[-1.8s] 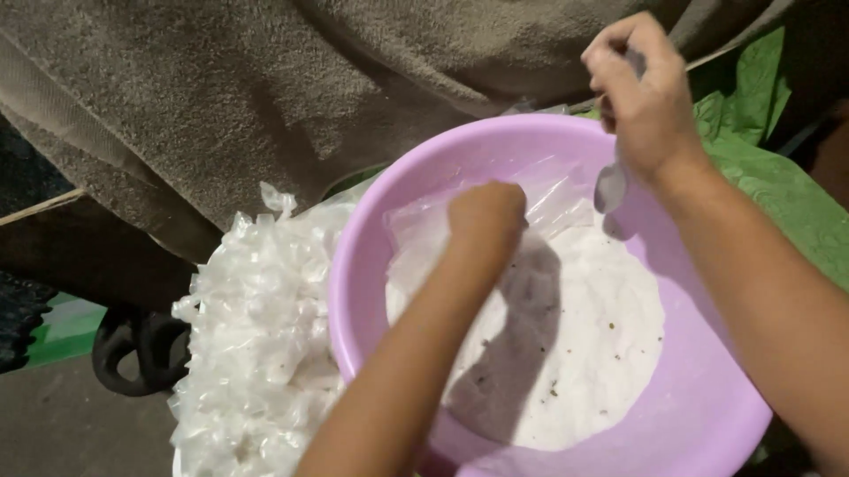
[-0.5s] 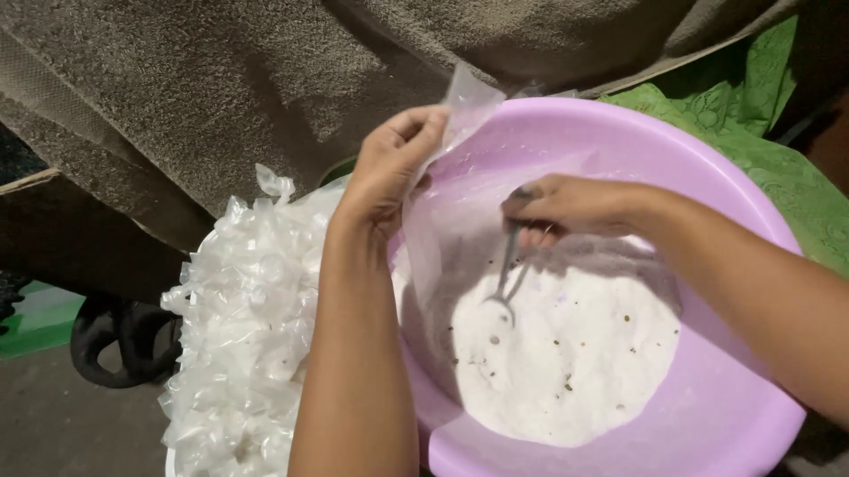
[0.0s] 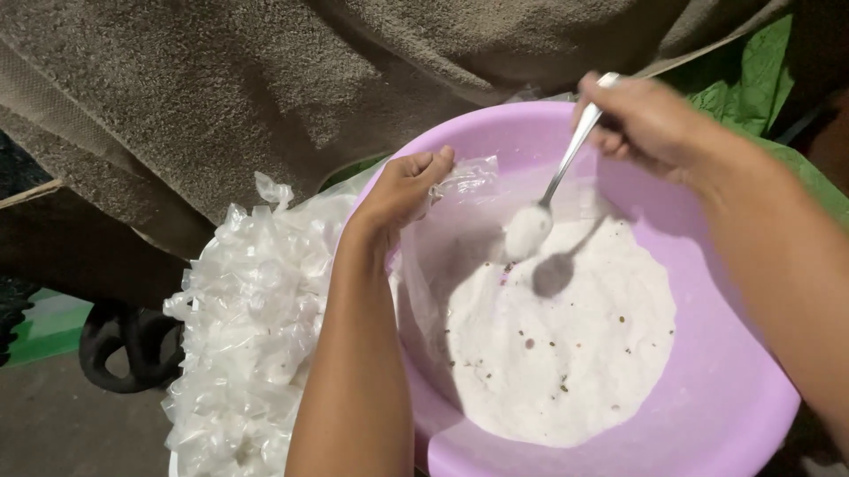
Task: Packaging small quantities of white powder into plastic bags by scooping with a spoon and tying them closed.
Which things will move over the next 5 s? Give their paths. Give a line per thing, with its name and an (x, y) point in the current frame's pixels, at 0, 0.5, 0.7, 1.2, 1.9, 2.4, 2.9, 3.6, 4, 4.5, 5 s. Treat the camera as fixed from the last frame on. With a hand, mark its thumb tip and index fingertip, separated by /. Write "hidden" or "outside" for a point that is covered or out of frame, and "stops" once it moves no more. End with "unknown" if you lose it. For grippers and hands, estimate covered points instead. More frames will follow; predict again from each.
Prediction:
metal spoon: (561, 170) (600, 98) (597, 101) (616, 60) (612, 176) (635, 159) (615, 212) (544, 162) (564, 141) (573, 127) (610, 110)
small clear plastic bag: (431, 205) (432, 214) (432, 215) (463, 211) (520, 181) (511, 130) (487, 167) (504, 150) (516, 149) (520, 158) (262, 168)
left hand: (454, 149)/(458, 174) (457, 152)/(447, 184) (460, 153)/(449, 187) (477, 159)/(483, 174) (534, 223)/(554, 202) (476, 167)/(443, 186) (481, 130)/(485, 130) (504, 156)/(507, 146) (527, 161)/(527, 169) (511, 137)/(511, 152) (218, 143)/(223, 172)
right hand: (583, 84)/(574, 128) (680, 6)/(644, 51) (669, 6)/(636, 56) outside/(776, 31) (549, 84)/(563, 78) (592, 44)/(606, 60) (527, 161)/(525, 166) (502, 168)/(523, 165) (531, 151)/(535, 141) (528, 140)/(526, 139) (562, 96)/(554, 95)

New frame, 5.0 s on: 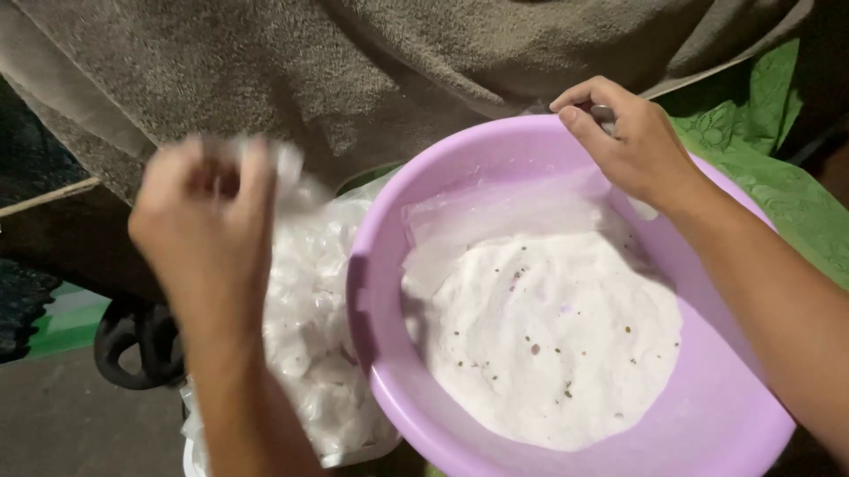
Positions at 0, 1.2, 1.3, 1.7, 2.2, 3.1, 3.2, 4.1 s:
metal spoon: (610, 127) (600, 142) (588, 143) (607, 203) (547, 246) (544, 222) (565, 187) (552, 141)
small clear plastic bag: (285, 172) (236, 306) stops
small clear plastic bag: hidden (517, 209) (515, 205) (468, 183) (453, 192) (463, 207) (461, 207) (474, 208)
flat clear plastic bag: hidden (570, 249) (576, 303) (576, 303) hidden hidden hidden hidden
left hand: (246, 149)/(250, 175) (508, 217)/(505, 207) (507, 211)/(501, 200) (464, 154)/(471, 169) (469, 150)/(464, 175) (478, 165)/(457, 201) (474, 167)/(456, 204) (467, 148)/(461, 198)
right hand: (566, 114)/(558, 112) (548, 153)/(548, 149) (544, 170)/(544, 165) (566, 120)/(551, 152) (547, 216)/(558, 244) (548, 166)/(546, 204) (583, 112)/(568, 160) (579, 97)/(556, 132)

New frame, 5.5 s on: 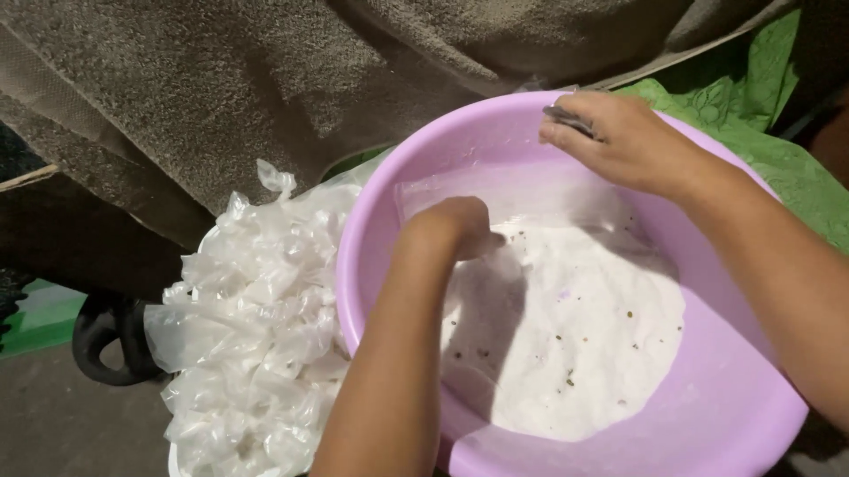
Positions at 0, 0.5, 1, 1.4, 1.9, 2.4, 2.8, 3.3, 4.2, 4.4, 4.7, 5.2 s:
metal spoon: (573, 123) (578, 119) (646, 86) (572, 165) (595, 172) (562, 128) (567, 125) (630, 77) (627, 157) (577, 189) (569, 178) (505, 268)
small clear plastic bag: (491, 258) (506, 155) (547, 138) (486, 162) (514, 157) (520, 133) (507, 153) (246, 274) hidden hidden hidden hidden
small clear plastic bag: hidden hidden hidden hidden hidden hidden hidden hidden (535, 119) (470, 113) (463, 107) (477, 145)
left hand: (504, 242)/(470, 248) (514, 142)/(511, 165) (546, 221)/(534, 211) (456, 122)/(446, 135) (509, 159)/(507, 148) (526, 144)/(519, 147) (497, 125)/(512, 141) (249, 252)/(244, 267) (508, 147)/(505, 149) (464, 124)/(475, 114) (462, 110)/(463, 118) (478, 125)/(481, 149)
right hand: (543, 131)/(571, 143) (538, 140)/(556, 145) (604, 49)/(616, 42) (540, 192)/(537, 200) (532, 115)/(536, 134) (541, 136)/(549, 143) (528, 134)/(532, 134) (589, 66)/(586, 75) (622, 36)/(587, 93) (533, 117)/(557, 181) (570, 138)/(573, 167) (500, 215)/(511, 252)

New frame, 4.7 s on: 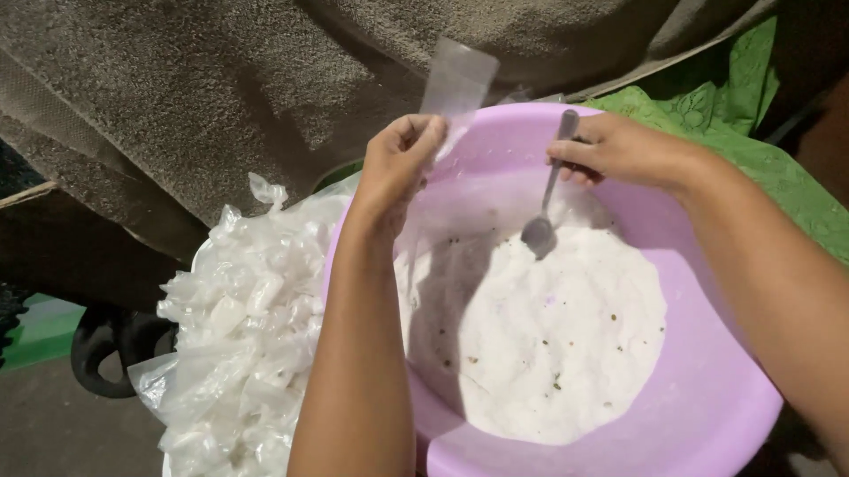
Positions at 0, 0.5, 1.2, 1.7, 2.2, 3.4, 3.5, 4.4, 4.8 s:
metal spoon: (550, 186) (489, 274) (595, 96) (552, 112) (585, 78) (620, 220) (609, 201) (533, 123) (541, 134)
small clear plastic bag: (444, 119) (460, 155) (446, 183) (456, 214) (488, 174) (511, 161) (510, 191) (512, 135) (471, 152)
left hand: (443, 122)/(446, 129) (460, 135)/(465, 158) (453, 156)/(446, 187) (489, 214)/(499, 194) (501, 164)/(509, 147) (490, 125)/(488, 123) (507, 155)/(507, 149) (518, 153)/(509, 152) (473, 137)/(472, 157)
right hand: (549, 146)/(554, 175) (483, 223)/(495, 258) (647, 42)/(624, 63) (583, 64)/(573, 108) (556, 62)/(539, 78) (508, 192)/(509, 208) (519, 153)/(517, 162) (527, 147)/(525, 131) (511, 159)/(511, 150)

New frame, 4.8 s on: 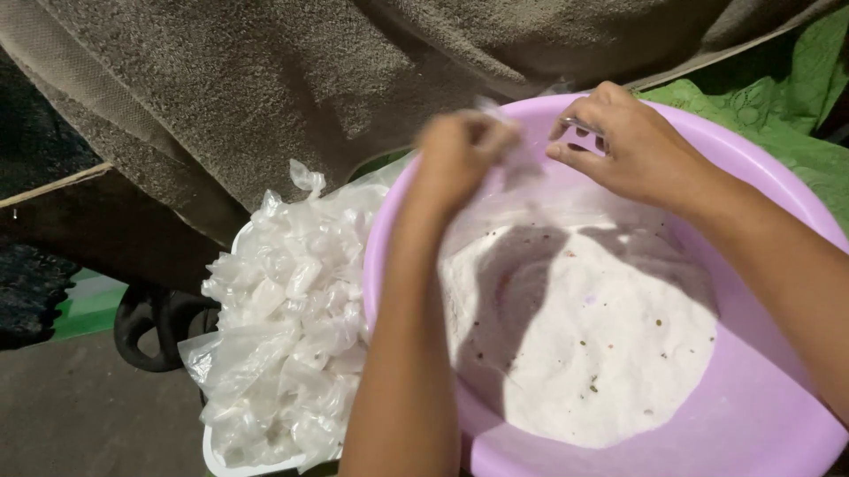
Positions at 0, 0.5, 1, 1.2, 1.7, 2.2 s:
metal spoon: (584, 129) (613, 104) (624, 91) (624, 92) (628, 122) (604, 127)
small clear plastic bag: (511, 146) (323, 312) hidden hidden hidden hidden
small clear plastic bag: hidden (526, 200) (526, 200) (551, 198) (531, 187) (541, 187)
left hand: (514, 130)/(511, 151) (329, 285)/(309, 306) (535, 189)/(533, 180) (527, 204)/(534, 198) (518, 209)/(507, 214) (538, 185)/(537, 183)
right hand: (551, 154)/(551, 145) (578, 125)/(579, 120) (592, 112)/(590, 107) (592, 107)/(590, 104) (579, 137)/(587, 135) (560, 138)/(568, 146)

